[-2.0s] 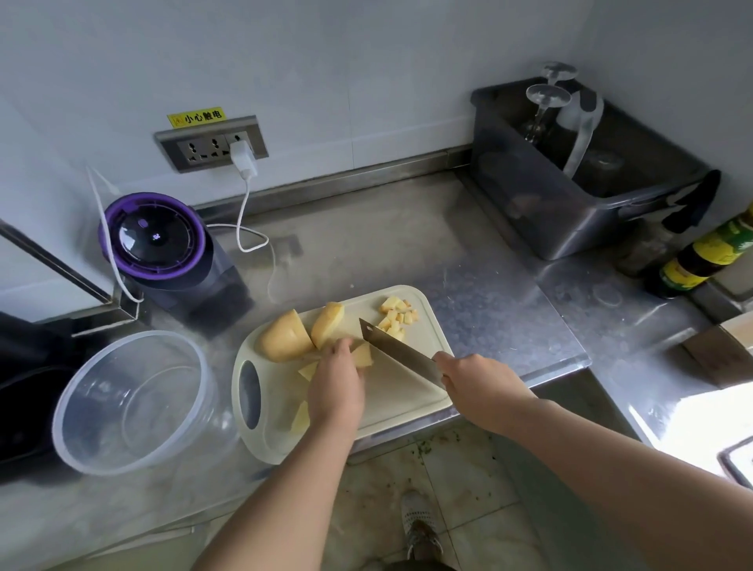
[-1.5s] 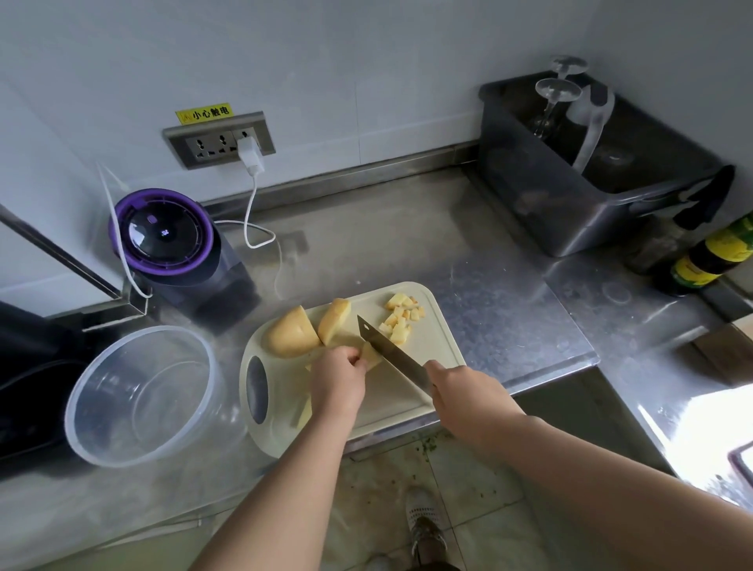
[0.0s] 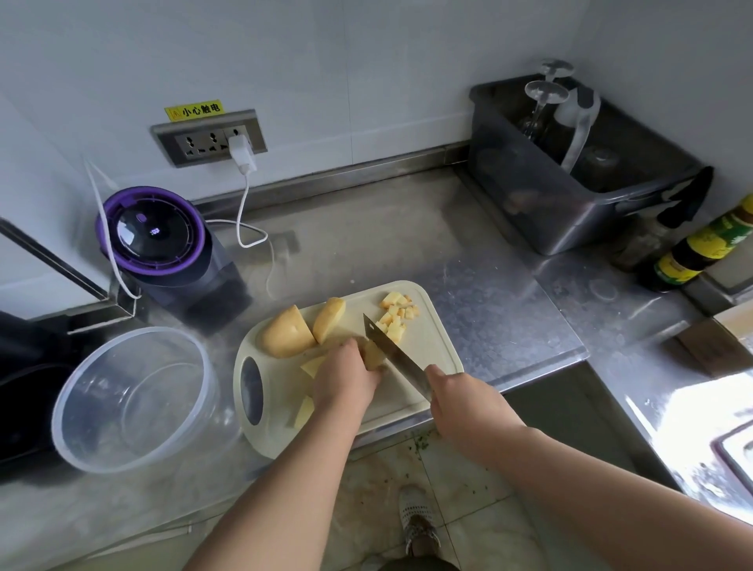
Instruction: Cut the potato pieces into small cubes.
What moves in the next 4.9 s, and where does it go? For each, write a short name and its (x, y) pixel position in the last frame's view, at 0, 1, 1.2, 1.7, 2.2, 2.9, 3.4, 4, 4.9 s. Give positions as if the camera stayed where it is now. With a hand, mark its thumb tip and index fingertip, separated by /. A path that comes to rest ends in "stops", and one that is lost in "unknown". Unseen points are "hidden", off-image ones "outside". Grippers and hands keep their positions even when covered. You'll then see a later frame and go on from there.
kitchen knife: (406, 364) (393, 364) (396, 362) (391, 360) (386, 360) (389, 360) (391, 367) (397, 367) (384, 365)
left hand: (382, 358)/(362, 353) (361, 351)/(367, 352) (363, 352)/(370, 354) (367, 353)/(369, 351) (365, 353)/(367, 350) (363, 352)/(365, 351) (366, 310)/(393, 320) (385, 322)/(388, 332) (359, 360)/(357, 359)
right hand: (446, 394)/(435, 387) (432, 402)/(416, 383) (437, 400)/(419, 384) (445, 403)/(420, 384) (440, 403)/(413, 381) (443, 407)/(416, 383) (443, 404)/(420, 389) (455, 405)/(430, 391) (439, 408)/(413, 387)

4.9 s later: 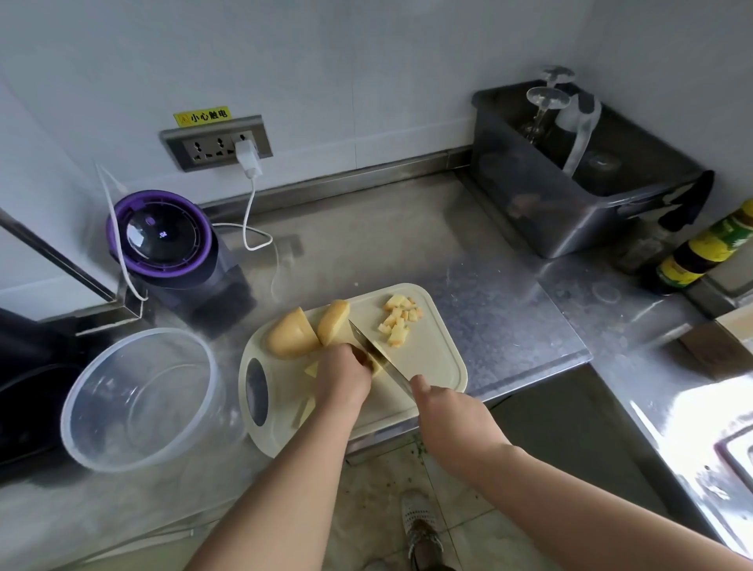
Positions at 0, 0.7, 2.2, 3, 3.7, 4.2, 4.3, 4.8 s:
kitchen knife: (388, 366) (390, 365) (415, 381) (469, 356) (457, 372) (460, 365) (458, 368) (449, 373)
pale yellow potato slice: (372, 365) (369, 364) (372, 361) (419, 359) stops
left hand: (363, 361)/(362, 361) (363, 358)/(368, 359) (367, 370)/(352, 343) (426, 364)/(425, 346) (422, 357)/(413, 349) (424, 360)/(416, 351) (422, 361)/(413, 352) (421, 356)/(410, 353)
right hand: (443, 409)/(417, 388) (441, 410)/(416, 387) (461, 417)/(442, 401) (501, 387)/(505, 392) (510, 410)/(499, 407) (510, 405)/(501, 400) (510, 406)/(501, 402) (511, 411)/(488, 399)

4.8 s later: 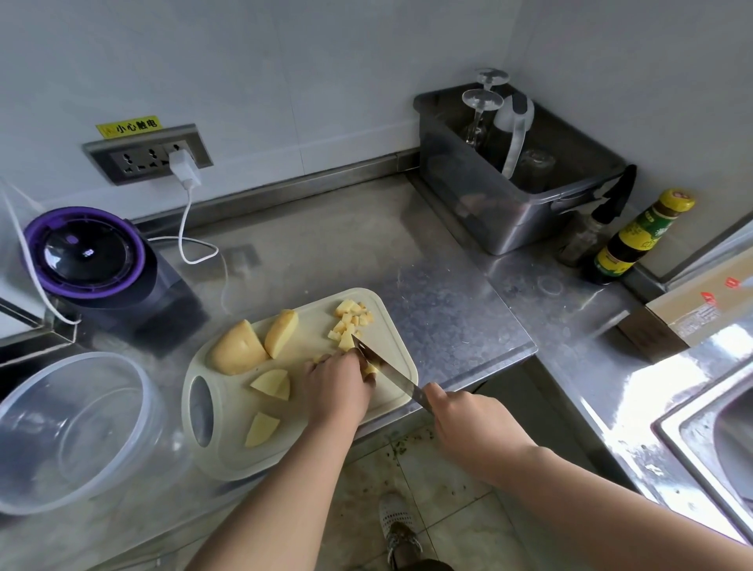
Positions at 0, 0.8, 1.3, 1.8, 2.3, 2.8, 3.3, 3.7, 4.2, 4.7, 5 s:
kitchen knife: (397, 376) (399, 350) (400, 367) (381, 343) (390, 350) (372, 368) (359, 384) (363, 366) (361, 360) (352, 373) (350, 373)
pale yellow potato slice: (367, 369) (367, 360) (326, 369) (326, 371) (331, 379) (322, 379) (322, 382) (327, 361) (323, 366) stops
left hand: (370, 361)/(360, 359) (364, 351)/(354, 344) (310, 338)/(318, 326) (313, 364)/(331, 355) (326, 379)/(329, 365) (328, 386)/(313, 365) (320, 385)/(314, 369) (326, 367)/(321, 354) (326, 369)/(322, 357) (321, 366)/(318, 362) (322, 365)/(317, 363)
right hand: (457, 409)/(435, 399) (450, 383)/(436, 375) (454, 359)/(448, 370) (421, 340)/(414, 350) (426, 355)/(422, 360) (418, 385)/(407, 384) (407, 405)/(397, 408) (406, 385)/(397, 390) (402, 382)/(392, 381) (401, 394)/(384, 386) (400, 393)/(381, 384)

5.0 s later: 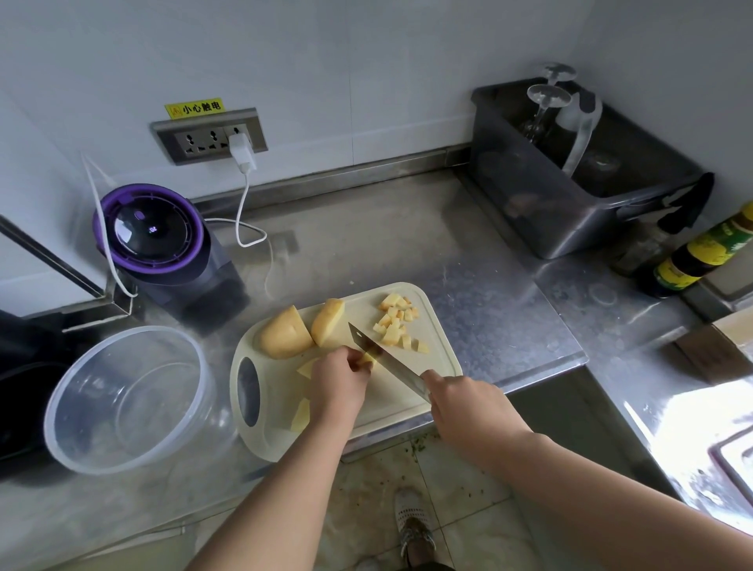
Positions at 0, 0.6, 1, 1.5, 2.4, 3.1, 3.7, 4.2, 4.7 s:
kitchen knife: (398, 367) (396, 366) (401, 366) (394, 371) (424, 343) (404, 357) (403, 355) (404, 354) (414, 352)
pale yellow potato slice: (366, 359) (366, 358) (367, 359) (364, 362) (376, 346) hidden hidden hidden hidden
wedge-shaped potato slice: (307, 369) (307, 369) (307, 369) (307, 369) (307, 369) (307, 369) (319, 373) (322, 369) (352, 381)
left hand: (367, 357)/(361, 354) (368, 356)/(360, 355) (368, 356)/(362, 356) (363, 362)/(357, 357) (367, 347)/(365, 335) (298, 371)/(304, 351) (308, 357)/(309, 348) (341, 367)/(312, 351) (361, 376)/(351, 364)
right hand: (448, 392)/(428, 381) (453, 395)/(429, 384) (453, 396)/(435, 391) (448, 399)/(428, 389) (463, 366)/(456, 363) (441, 367)/(436, 373) (439, 373)/(444, 381) (441, 374)/(448, 384) (450, 371)/(456, 381)

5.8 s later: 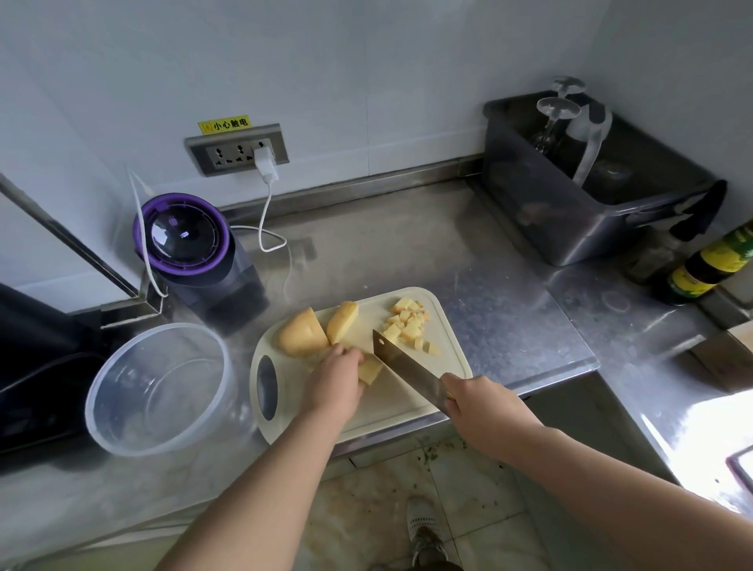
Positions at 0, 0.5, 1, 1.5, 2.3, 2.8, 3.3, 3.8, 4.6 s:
kitchen knife: (418, 376) (402, 375) (409, 368) (417, 370) (434, 366) (434, 363) (430, 363) (425, 371) (406, 373)
flat angular potato slice: (319, 410) (319, 410) (319, 410) (323, 414) (355, 364) (368, 359) (368, 364) (373, 369) (372, 358)
left hand: (361, 373)/(362, 351) (374, 377)/(361, 360) (333, 374)/(328, 356) (323, 416)/(319, 397) (356, 352)/(358, 347) (376, 352)/(374, 355) (366, 359)/(362, 361) (374, 381)/(356, 361) (375, 368)/(366, 356)
right hand: (456, 393)/(451, 398) (441, 400)/(432, 396) (452, 394)/(444, 395) (455, 391)/(454, 399) (471, 387)/(474, 399) (470, 381)/(474, 392) (466, 381)/(469, 392) (461, 387)/(461, 397) (443, 404)/(433, 400)

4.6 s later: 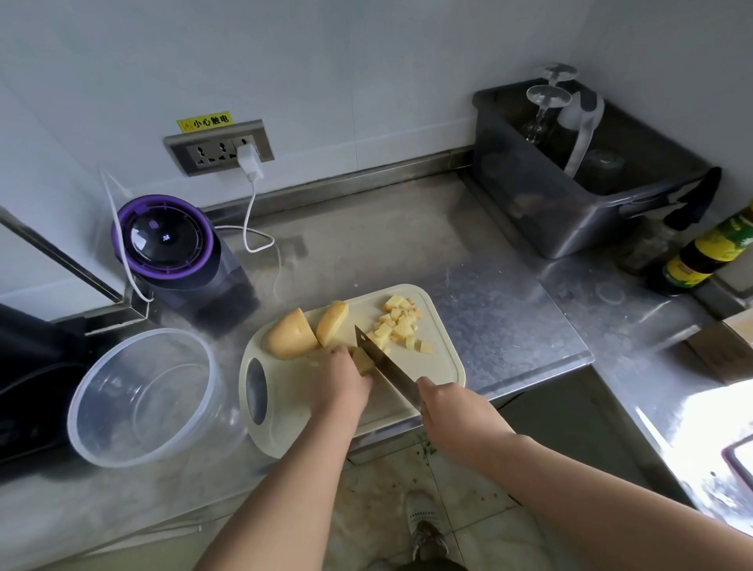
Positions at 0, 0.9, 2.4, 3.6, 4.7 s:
kitchen knife: (397, 373) (388, 376) (377, 370) (380, 376) (378, 376)
left hand: (365, 368)/(356, 356) (350, 364)/(353, 367) (352, 368)/(352, 361) (351, 366)/(349, 361) (345, 370)/(348, 362)

